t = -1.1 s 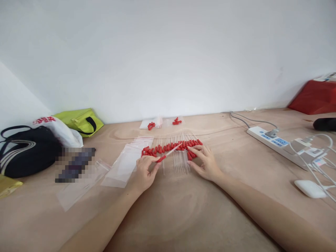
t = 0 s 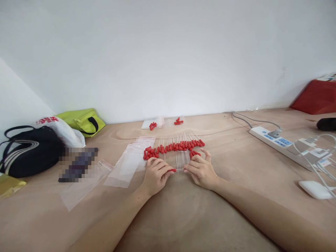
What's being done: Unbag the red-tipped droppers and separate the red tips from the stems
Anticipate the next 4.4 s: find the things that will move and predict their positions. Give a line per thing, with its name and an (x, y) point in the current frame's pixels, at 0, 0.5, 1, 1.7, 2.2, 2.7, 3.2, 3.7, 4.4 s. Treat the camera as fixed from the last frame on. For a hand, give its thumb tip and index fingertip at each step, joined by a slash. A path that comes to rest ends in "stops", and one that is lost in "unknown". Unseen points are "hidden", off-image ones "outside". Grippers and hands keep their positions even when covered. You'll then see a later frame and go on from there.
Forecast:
red rubber dropper tip: (173, 171) (159, 162) (144, 150) hidden hidden hidden hidden hidden hidden
clear dropper stem: (182, 170) (187, 162) (177, 158) (173, 162) hidden hidden hidden hidden hidden
red rubber dropper tip: hidden hidden hidden hidden (160, 150) (168, 170) (173, 172) (172, 175) (136, 148)
clear dropper stem: hidden hidden hidden hidden hidden (182, 169) (182, 172) (182, 175) (182, 156)
left hand: (174, 172)/(174, 172) (157, 163)/(160, 160) (145, 152)/(141, 150) (143, 153)/(143, 152) (164, 149)/(160, 152) (165, 172)/(165, 170) (173, 175)/(175, 170) (172, 174)/(172, 177) (138, 150)/(135, 146)
right hand: (186, 170)/(184, 170) (194, 163)/(191, 163) (180, 157)/(176, 156) (177, 164)/(179, 158) (195, 158)/(192, 156) (189, 170)/(186, 157) (186, 172)/(184, 172) (186, 174)/(186, 175) (184, 157)/(180, 156)

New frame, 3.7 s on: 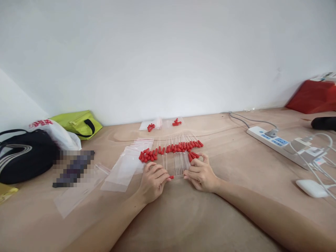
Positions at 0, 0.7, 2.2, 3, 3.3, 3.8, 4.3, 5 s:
red rubber dropper tip: (171, 177) (133, 150) hidden hidden hidden hidden hidden hidden
clear dropper stem: (181, 177) (180, 158) hidden hidden hidden hidden hidden hidden
red rubber dropper tip: hidden hidden (165, 148) (172, 171) (172, 172) (172, 177) (160, 170) (132, 155)
clear dropper stem: hidden hidden hidden (183, 169) (181, 172) (182, 177) (189, 167) (169, 161)
left hand: (170, 176)/(170, 180) (136, 153)/(133, 148) (169, 148)/(166, 150) (168, 173)/(168, 173) (174, 178)/(175, 169) (172, 176)/(172, 178) (158, 170)/(162, 168) (138, 153)/(137, 154)
right hand: (185, 176)/(185, 177) (183, 159)/(179, 157) (195, 158)/(193, 159) (185, 172)/(183, 167) (184, 173)/(182, 171) (185, 176)/(186, 176) (194, 167)/(192, 167) (170, 162)/(171, 162)

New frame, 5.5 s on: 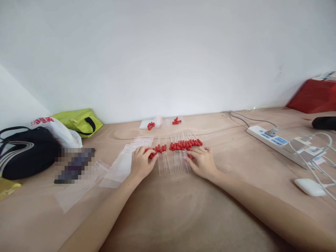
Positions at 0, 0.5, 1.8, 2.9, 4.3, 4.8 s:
red rubber dropper tip: (164, 148) (164, 146) (168, 173) (138, 146) hidden hidden
clear dropper stem: hidden hidden (179, 171) (181, 155) hidden hidden
left hand: (156, 154)/(154, 153) (166, 147)/(163, 150) (170, 174)/(171, 172) (141, 149)/(139, 145) (156, 142)/(153, 145) (155, 140)/(154, 143)
right hand: (185, 157)/(186, 155) (189, 156)/(189, 156) (182, 171)/(180, 171) (184, 158)/(179, 155) (181, 164)/(181, 161) (191, 160)/(188, 155)

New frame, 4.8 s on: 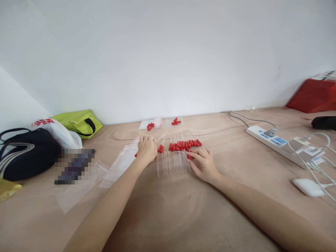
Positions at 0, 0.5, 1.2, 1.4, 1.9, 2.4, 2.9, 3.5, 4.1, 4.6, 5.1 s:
red rubber dropper tip: hidden (169, 174) (171, 177) (170, 177) (141, 158) (138, 149) hidden hidden hidden hidden hidden
clear dropper stem: (161, 138) (176, 173) (181, 176) (180, 176) (184, 162) (170, 161) hidden hidden hidden hidden hidden
red rubber dropper tip: hidden (159, 148) (159, 148) (159, 148) (159, 148) (159, 148) (159, 148) (155, 141) (166, 169) (168, 176) (169, 177)
clear dropper stem: hidden hidden hidden hidden hidden hidden hidden (161, 132) (177, 169) (179, 175) (180, 176)
left hand: (154, 141)/(153, 144) (169, 175)/(170, 174) (169, 176)/(170, 180) (167, 176)/(170, 180) (144, 160)/(147, 159) (142, 148)/(140, 147) (145, 146)/(143, 148) (156, 143)/(154, 146) (165, 170)/(163, 173) (169, 176)/(169, 176) (168, 176)/(169, 179)
right hand: (190, 160)/(187, 156) (179, 175)/(177, 169) (183, 176)/(184, 176) (184, 176)/(184, 177) (188, 164)/(187, 166) (174, 159)/(172, 159) (175, 164)/(177, 157) (197, 156)/(194, 155) (182, 172)/(179, 166) (184, 174)/(183, 174) (185, 176)/(185, 177)

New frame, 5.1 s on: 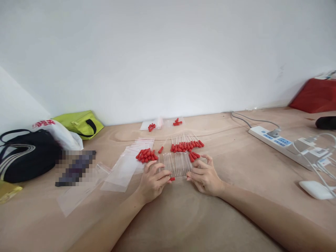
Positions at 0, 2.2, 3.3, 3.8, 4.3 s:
red rubber dropper tip: (161, 150) (162, 146) (172, 178) (151, 184) (131, 146)
clear dropper stem: (165, 141) (163, 133) (182, 176) (190, 171) (174, 160)
left hand: (171, 178)/(171, 180) (162, 141)/(162, 141) (175, 181)/(178, 178) (152, 186)/(154, 187) (131, 151)/(128, 145)
right hand: (188, 178)/(188, 178) (197, 161)/(194, 161) (186, 177)/(184, 175) (197, 171)/(193, 172) (176, 159)/(175, 161)

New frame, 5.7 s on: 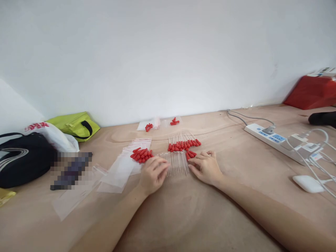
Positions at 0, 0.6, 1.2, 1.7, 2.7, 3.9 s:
red-tipped dropper: (170, 145) (170, 145) (170, 145) (170, 145) (170, 145) (174, 138)
left hand: (165, 167)/(169, 164) (186, 177)/(191, 164) (187, 178)/(186, 162) (184, 173)/(188, 161) (187, 175)/(185, 158) (171, 142)/(175, 139)
right hand: (190, 164)/(188, 162) (189, 157)/(187, 154) (189, 159)/(185, 157) (194, 155)/(190, 152) (196, 157)/(192, 154) (195, 153)/(191, 151)

